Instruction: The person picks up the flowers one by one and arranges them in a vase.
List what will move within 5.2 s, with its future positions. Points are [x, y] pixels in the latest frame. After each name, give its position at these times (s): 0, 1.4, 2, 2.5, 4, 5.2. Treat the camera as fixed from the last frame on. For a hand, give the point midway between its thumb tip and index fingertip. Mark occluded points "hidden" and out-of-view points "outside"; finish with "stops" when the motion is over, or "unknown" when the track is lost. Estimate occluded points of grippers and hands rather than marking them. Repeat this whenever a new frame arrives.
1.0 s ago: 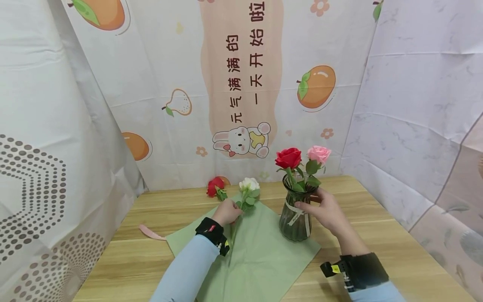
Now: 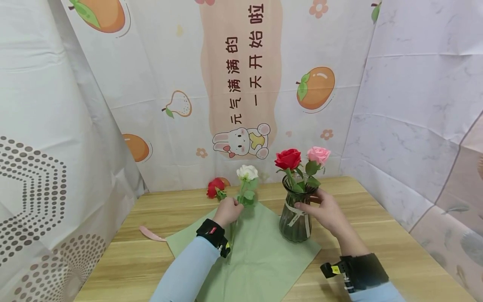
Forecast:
white rose: [245, 186] [244, 183] [244, 180] [240, 174] [218, 160] [211, 146]
left hand: [241, 211] [243, 200] [247, 198] [247, 192] [234, 174] [230, 160]

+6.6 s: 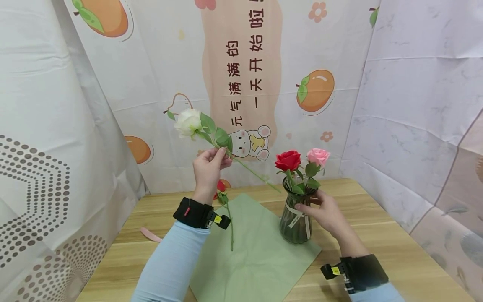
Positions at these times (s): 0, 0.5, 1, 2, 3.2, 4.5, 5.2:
white rose: [208, 138] [210, 134] [216, 132] [228, 135] [241, 140] [271, 150] [284, 157]
left hand: [229, 148] [231, 145] [236, 144] [246, 148] [254, 148] [280, 159] [289, 168]

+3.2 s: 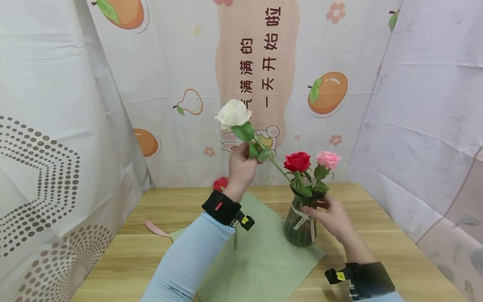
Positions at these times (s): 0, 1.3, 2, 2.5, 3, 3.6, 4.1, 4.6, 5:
white rose: [251, 138] [280, 150] [293, 158] [302, 167] [305, 174] stops
left hand: [264, 147] [290, 160] [298, 170] [305, 181] [306, 190] [303, 191] [289, 177] [269, 170] [258, 173]

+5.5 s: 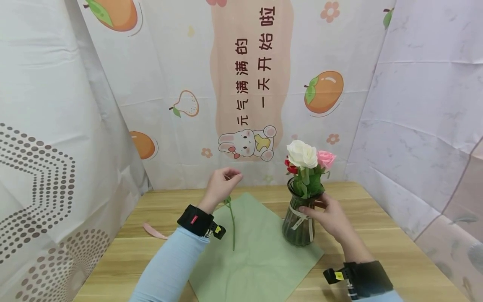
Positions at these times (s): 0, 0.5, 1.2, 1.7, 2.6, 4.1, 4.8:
red rose: [227, 201] [227, 201] [227, 201] [220, 193] [221, 194] [215, 201] [221, 194]
left hand: [246, 176] [240, 181] [240, 197] [235, 210] [235, 210] [223, 205] [226, 197]

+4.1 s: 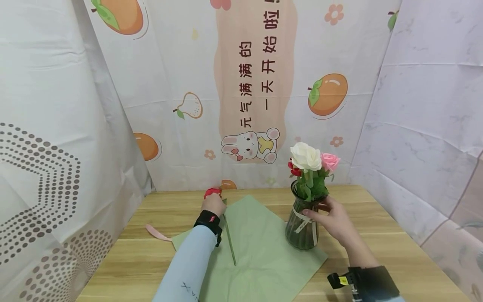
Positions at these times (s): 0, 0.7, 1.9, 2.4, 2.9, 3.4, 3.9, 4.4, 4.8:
red rose: [218, 203] [225, 194] [235, 165] [234, 159] [231, 153] [226, 143] [224, 137] [230, 135] [238, 137]
left hand: [225, 207] [228, 200] [241, 176] [242, 170] [241, 164] [238, 153] [239, 145] [245, 143] [253, 146]

